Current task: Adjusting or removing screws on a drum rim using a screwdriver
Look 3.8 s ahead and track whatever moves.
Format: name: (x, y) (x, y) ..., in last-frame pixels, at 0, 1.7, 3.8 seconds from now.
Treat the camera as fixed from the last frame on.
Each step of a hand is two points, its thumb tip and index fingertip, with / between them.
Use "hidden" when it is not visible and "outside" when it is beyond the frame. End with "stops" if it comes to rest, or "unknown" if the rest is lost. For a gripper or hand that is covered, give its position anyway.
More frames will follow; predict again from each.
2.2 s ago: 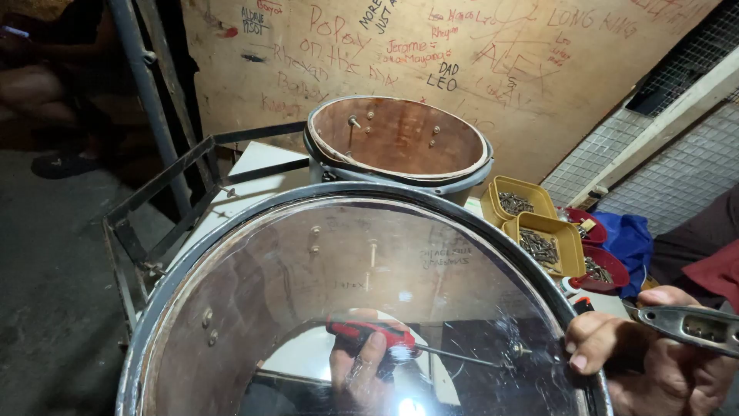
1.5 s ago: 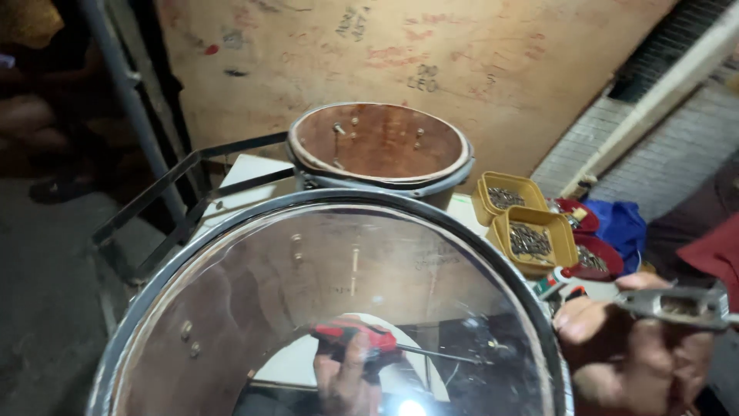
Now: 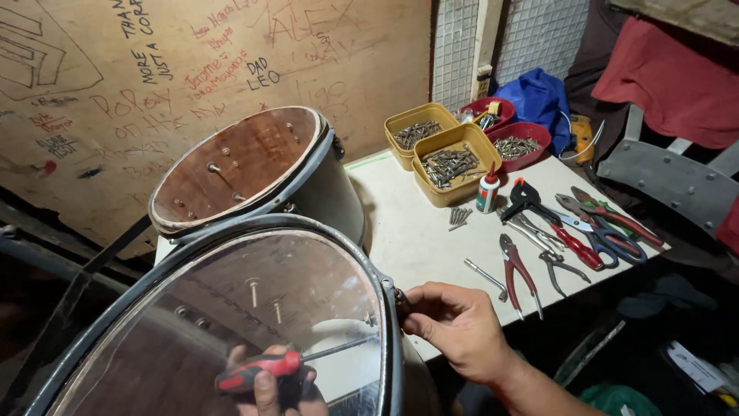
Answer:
left hand: (260, 376)/(239, 353) (275, 373)/(270, 366) unknown

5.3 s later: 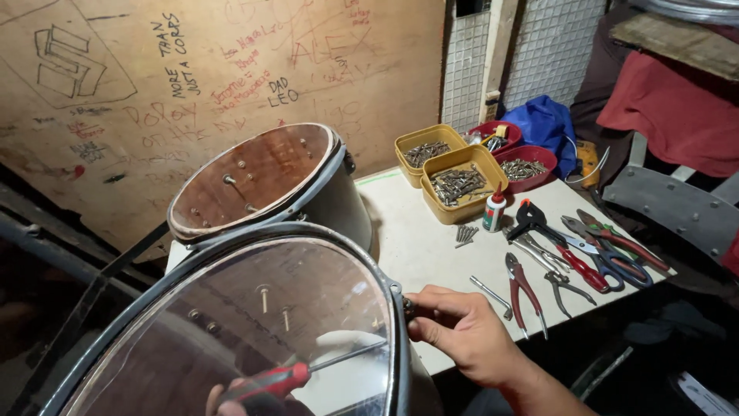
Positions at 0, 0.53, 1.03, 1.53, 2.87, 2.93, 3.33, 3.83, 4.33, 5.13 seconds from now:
red and black screwdriver: hidden (308, 377) (313, 370) (308, 380) (312, 379) (313, 380) (324, 374) (309, 378) (303, 386) (299, 378)

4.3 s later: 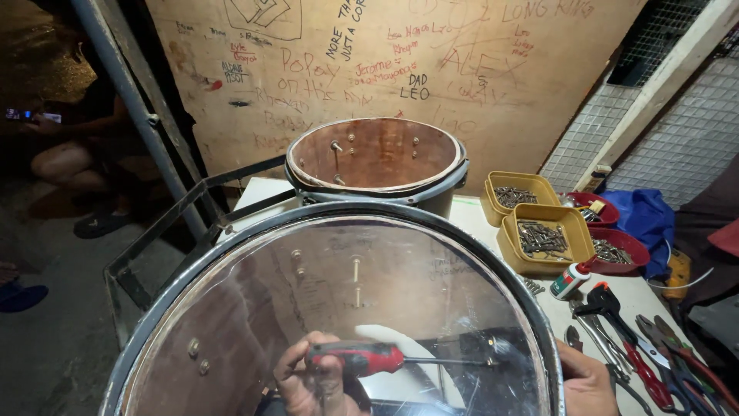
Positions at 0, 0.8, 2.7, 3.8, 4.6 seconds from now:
red and black screwdriver: (387, 358) (380, 349) (364, 349) (359, 344) (372, 355)
left hand: (328, 363)/(306, 346) (328, 367)/(295, 336) (316, 354)/(290, 344) (331, 348)/(280, 338) (310, 361)/(293, 331)
right hand: (507, 386)/(518, 331) (501, 375)/(519, 324) (520, 364)/(504, 338) (514, 368)/(510, 341) (521, 374)/(519, 341)

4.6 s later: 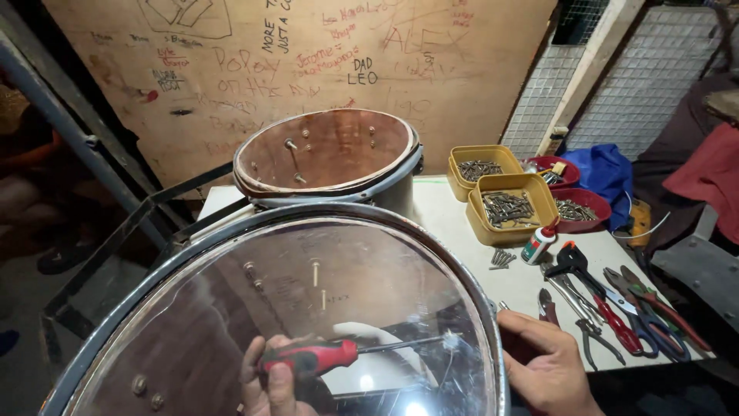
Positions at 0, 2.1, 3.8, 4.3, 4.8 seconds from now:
left hand: (278, 370)/(259, 341) (288, 380)/(258, 346) (258, 364)/(284, 363) (278, 377)/(267, 357) (258, 341)/(276, 350)

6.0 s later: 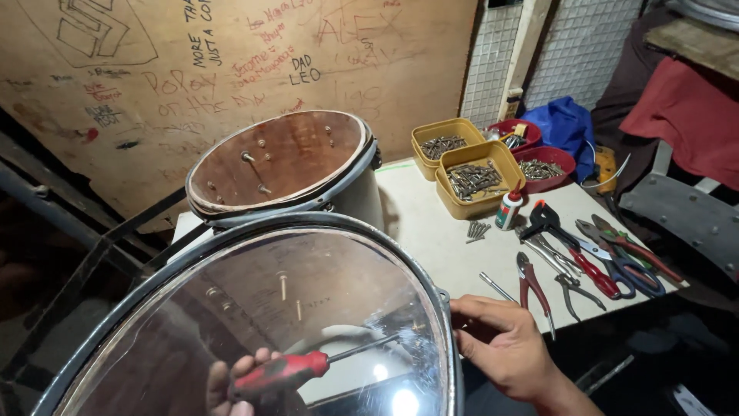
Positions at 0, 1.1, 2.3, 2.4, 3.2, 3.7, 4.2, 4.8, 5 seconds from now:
left hand: (229, 401)/(221, 370) outside/(267, 388) (272, 413)/(256, 380) (238, 412)/(249, 378) (271, 396)/(262, 364) (263, 397)/(244, 366) (242, 402)/(247, 372) (239, 385)/(260, 358) (252, 395)/(241, 364)
right hand: (447, 335)/(434, 309) (454, 329)/(447, 311) (454, 329)/(447, 299) (452, 329)/(444, 303) (448, 338)/(439, 311) (449, 337)/(439, 309) (444, 336)/(434, 311) (452, 341)/(431, 295) (454, 338)/(429, 293)

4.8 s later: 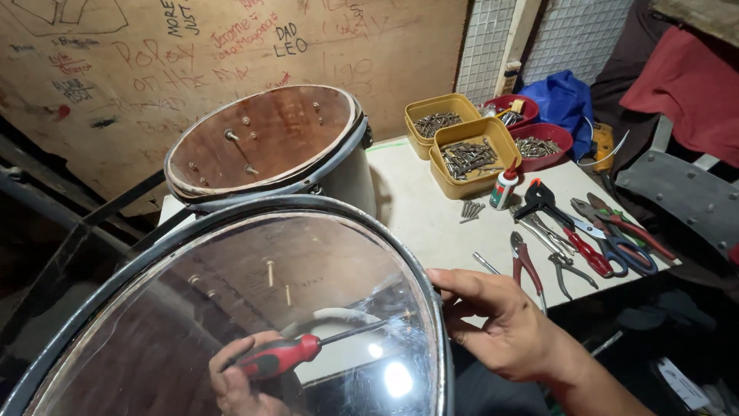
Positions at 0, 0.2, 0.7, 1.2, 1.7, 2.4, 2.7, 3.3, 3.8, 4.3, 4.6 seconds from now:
red and black screwdriver: (307, 348) (303, 353) (307, 351) (308, 350) (318, 355) (314, 349) (311, 351) (304, 352) (311, 347) (301, 339) (292, 337)
left hand: (229, 371)/(251, 343) (243, 381)/(231, 350) (234, 381)/(235, 351) (248, 383)/(245, 342) (265, 374)/(277, 362) (264, 371)/(257, 347) (264, 364)/(263, 348) (271, 394)/(229, 367) (234, 381)/(258, 345) (231, 380)/(235, 341) (231, 365)/(250, 341)
right hand: (449, 323)/(427, 277) (451, 320)/(424, 276) (448, 321)/(437, 277) (442, 318)/(430, 292) (445, 317)/(434, 291) (445, 319)/(434, 303) (443, 320)/(435, 302) (439, 323)/(431, 301) (445, 322)/(435, 300) (432, 313)/(426, 280) (431, 309)/(422, 277)

